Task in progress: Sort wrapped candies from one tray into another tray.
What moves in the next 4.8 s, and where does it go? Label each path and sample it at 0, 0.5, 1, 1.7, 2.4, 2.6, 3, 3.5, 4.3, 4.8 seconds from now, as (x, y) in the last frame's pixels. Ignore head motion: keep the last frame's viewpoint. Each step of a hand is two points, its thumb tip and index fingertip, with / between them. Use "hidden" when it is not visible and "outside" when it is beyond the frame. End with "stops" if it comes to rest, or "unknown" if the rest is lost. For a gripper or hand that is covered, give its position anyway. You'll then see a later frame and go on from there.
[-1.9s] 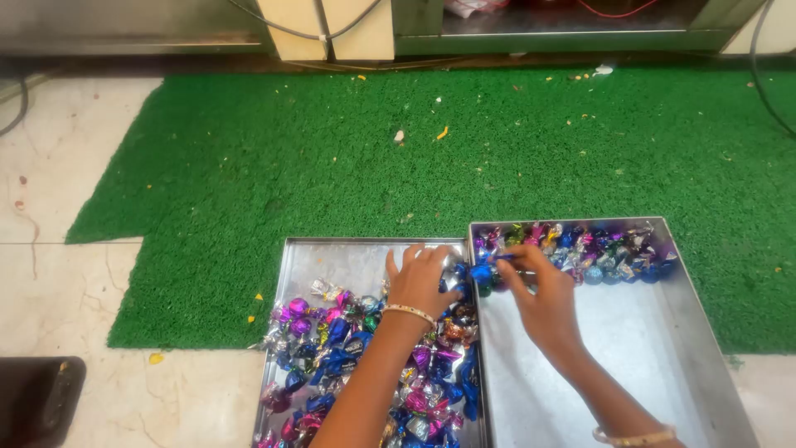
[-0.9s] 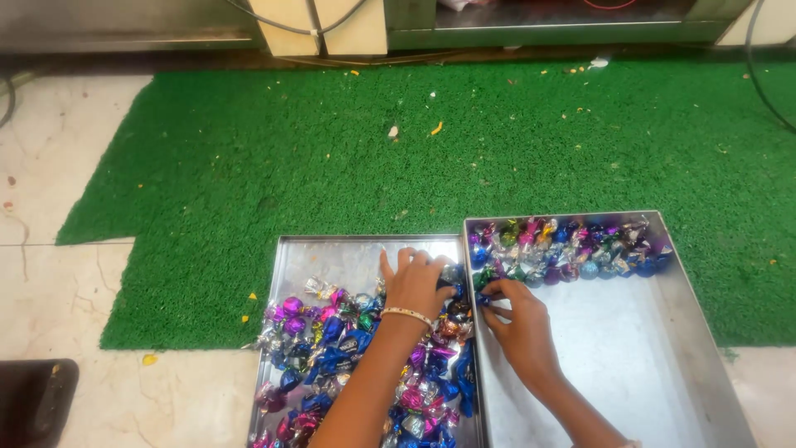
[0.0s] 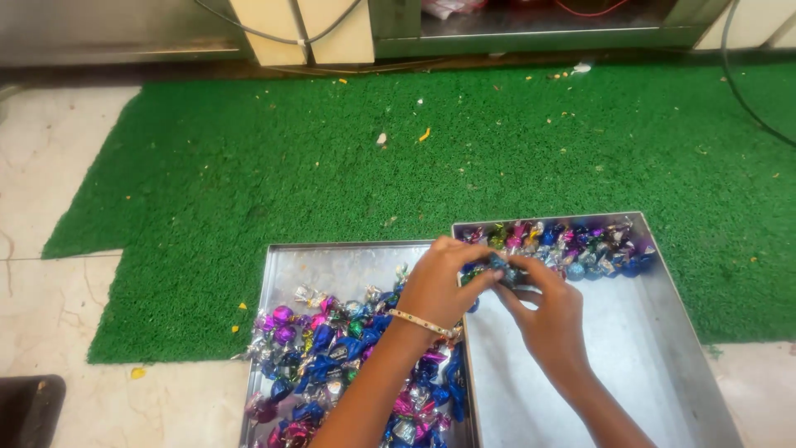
teal and silver foil candy: (500, 269) (503, 314) (493, 300) stops
blue foil candy: hidden (449, 276) (444, 275) (478, 264) (521, 299) (521, 303) (506, 298) (509, 298) stops
blue foil candy: hidden hidden hidden hidden (418, 282) (418, 281) (424, 279) (451, 262) (539, 292) (533, 297)
left hand: (497, 273)/(496, 252) (438, 304)/(432, 285) (455, 304)/(436, 281) (482, 280)/(478, 252) (407, 283)/(411, 268) (409, 288)/(414, 269) (427, 295)/(429, 278) (463, 273)/(447, 260) (434, 291)/(427, 260) (415, 294)/(413, 261)
right hand: (498, 285)/(506, 257) (504, 322)/(507, 302) (499, 308)/(495, 286) (497, 282)/(506, 255) (522, 308)/(525, 290) (519, 312)/(519, 294) (512, 305)/(514, 287) (502, 289)/(509, 266) (530, 300)/(544, 281) (537, 306)/(543, 287)

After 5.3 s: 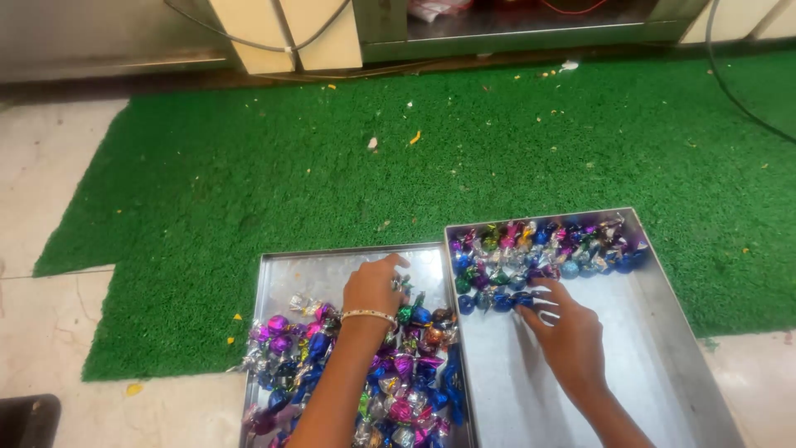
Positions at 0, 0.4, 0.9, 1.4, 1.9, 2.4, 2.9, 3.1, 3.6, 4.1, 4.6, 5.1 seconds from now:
green foil candy: (400, 285) (418, 269) (494, 280) (552, 293) (559, 296) (539, 298) stops
blue and silver foil candy: hidden (431, 267) (472, 272) (481, 278) (484, 288) (489, 286) (518, 286) (550, 280) (573, 296) (561, 298) stops
left hand: (403, 296)/(405, 266) (433, 286)/(434, 257) (491, 287)/(506, 247) (481, 285)/(492, 272) (488, 301)/(501, 283) (497, 297)/(504, 279) (501, 283)/(512, 270) (456, 275)/(460, 263) (432, 314)/(429, 283) (429, 331)/(440, 310) (435, 338)/(434, 312) (417, 339)/(447, 305)
right hand: (521, 308)/(532, 284) (522, 296)/(534, 291) (492, 300)/(494, 265) (542, 299)/(556, 281) (546, 306)/(554, 291) (532, 294)/(557, 267) (512, 304)/(525, 276) (542, 295)/(554, 270) (564, 305)/(573, 283) (557, 307)/(573, 278) (580, 309)/(591, 270) (557, 302)/(552, 272)

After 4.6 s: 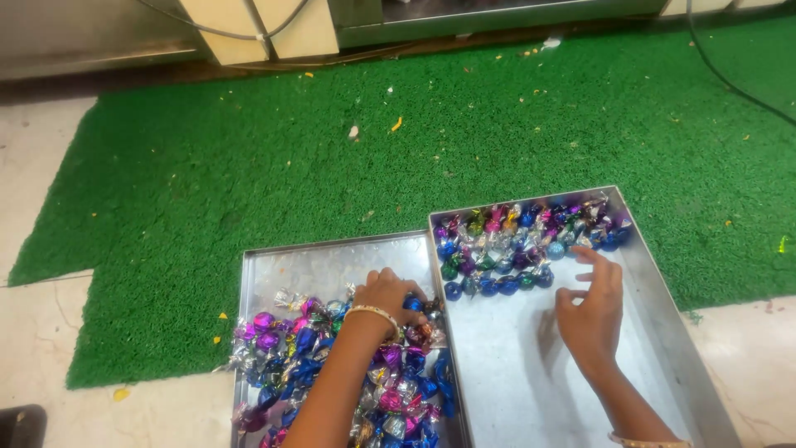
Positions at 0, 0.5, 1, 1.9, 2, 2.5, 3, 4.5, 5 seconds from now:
bronze foil candy: hidden hidden (429, 298) (577, 263) (578, 269) (564, 275) stops
dark blue foil candy: (413, 304) (415, 298) (418, 292) (446, 282) (452, 288) (447, 298) (460, 289) (603, 269) (576, 271)
copper foil candy: hidden hidden hidden hidden hidden hidden hidden (428, 292) (443, 273)
left hand: (423, 327)/(421, 301) (406, 328)/(434, 293) (417, 310)/(424, 279) (456, 298)/(464, 277) (461, 306)/(467, 286) (456, 316)/(463, 293) (469, 307)/(478, 264) (434, 296)/(421, 286) (445, 279)/(439, 270)
right hand: (564, 290)/(574, 251) (540, 284)/(534, 254) (479, 301)/(468, 284) (567, 271)/(589, 260) (567, 277)/(586, 268) (561, 288)/(579, 265) (590, 283)/(614, 261) (589, 279)/(599, 250) (602, 283)/(608, 246)

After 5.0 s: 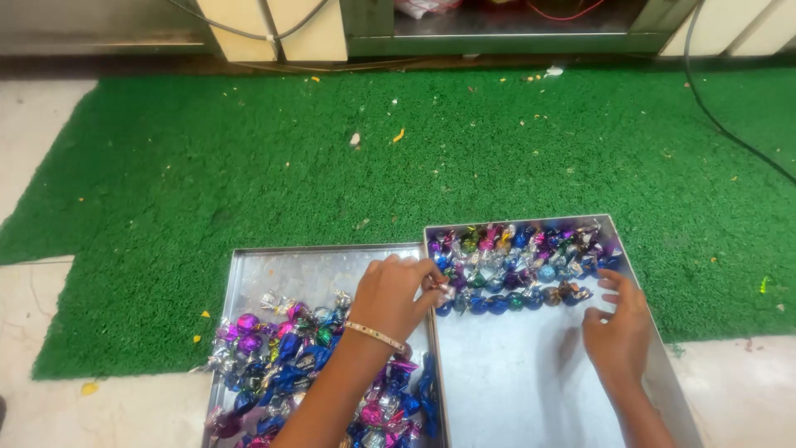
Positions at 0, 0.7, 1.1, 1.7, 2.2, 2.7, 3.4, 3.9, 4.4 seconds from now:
copper foil candy: (439, 287) (491, 277) (597, 272) (593, 290) (588, 288) (582, 286) stops
dark green foil candy: hidden hidden (383, 310) (398, 303) (423, 284) (462, 278) (613, 286) (605, 291) (613, 292)
left hand: (442, 294)/(436, 285) (463, 288)/(469, 272) (378, 319)/(385, 293) (395, 305)/(403, 297) (434, 297)/(427, 283) (469, 286)/(453, 275) (463, 304)/(466, 282) (396, 311)/(404, 284) (367, 322)/(382, 305)
right hand: (594, 309)/(602, 273) (491, 292)/(490, 267) (591, 272)/(606, 259) (594, 297)/(603, 279) (590, 279)/(610, 245) (467, 307)/(475, 267) (598, 294)/(614, 277) (600, 301)/(610, 282) (607, 301)/(615, 273)

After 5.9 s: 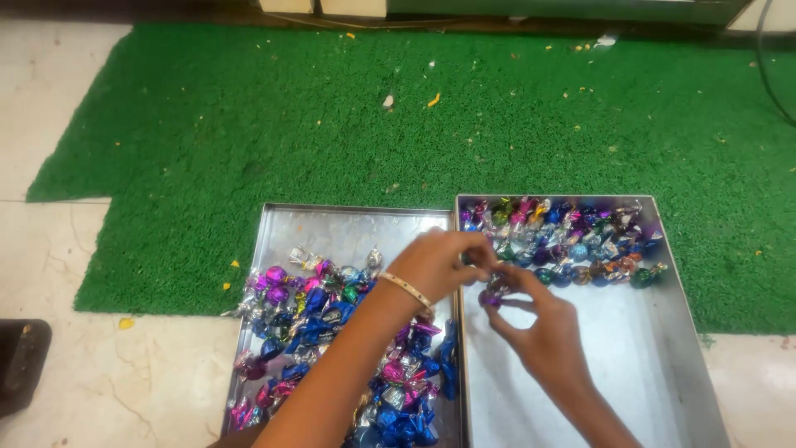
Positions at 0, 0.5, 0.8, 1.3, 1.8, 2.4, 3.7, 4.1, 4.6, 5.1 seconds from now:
purple foil candy: (491, 296) (479, 307) (476, 297) stops
magenta foil candy: hidden hidden hidden (456, 258) (512, 278) (519, 307) (511, 318) (505, 314) stops
red foil candy: hidden hidden hidden hidden hidden hidden (469, 331) (485, 313) (503, 326) hidden
left hand: (489, 282)/(494, 268) (424, 308)/(413, 282) (414, 286)/(416, 275) (450, 256)/(455, 250) (509, 279)/(506, 252) (466, 306)/(463, 290) (471, 335)/(462, 329) (489, 322)/(483, 313) (504, 332)/(501, 325) (501, 327)/(500, 319)
right hand: (488, 314)/(494, 269) (475, 321)/(480, 285) (473, 313)/(480, 283) (479, 314)/(487, 286) (500, 290)/(516, 249) (508, 318)/(517, 297) (521, 351)/(528, 336) (521, 349)/(532, 315) (499, 343)/(519, 321) (493, 347)/(521, 316)

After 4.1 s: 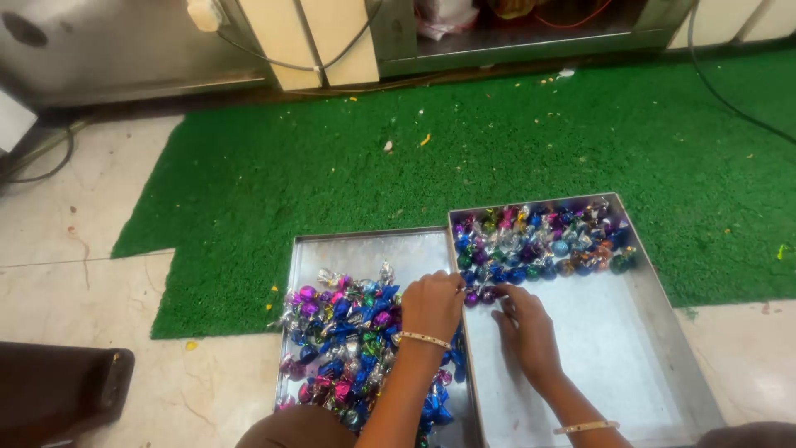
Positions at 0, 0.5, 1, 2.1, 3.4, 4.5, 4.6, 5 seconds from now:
red foil candy: (461, 286) (475, 293) hidden (510, 295) (501, 289) hidden hidden (500, 290)
olive green foil candy: hidden hidden (411, 309) (411, 309) hidden (513, 279) (525, 277) (524, 293)
left hand: (465, 292)/(460, 286) (477, 298)/(474, 293) (475, 295)/(474, 290) (490, 339)/(482, 325) (412, 290)/(417, 291) (515, 293)/(522, 277) (506, 284)/(513, 270) (433, 314)/(435, 304)
right hand: (495, 313)/(500, 284) (477, 310)/(491, 291) (472, 314)/(492, 287) (494, 294)/(511, 272) (495, 297)/(507, 291) (524, 287)/(527, 273) (531, 285)/(539, 271) (530, 297)/(535, 283)

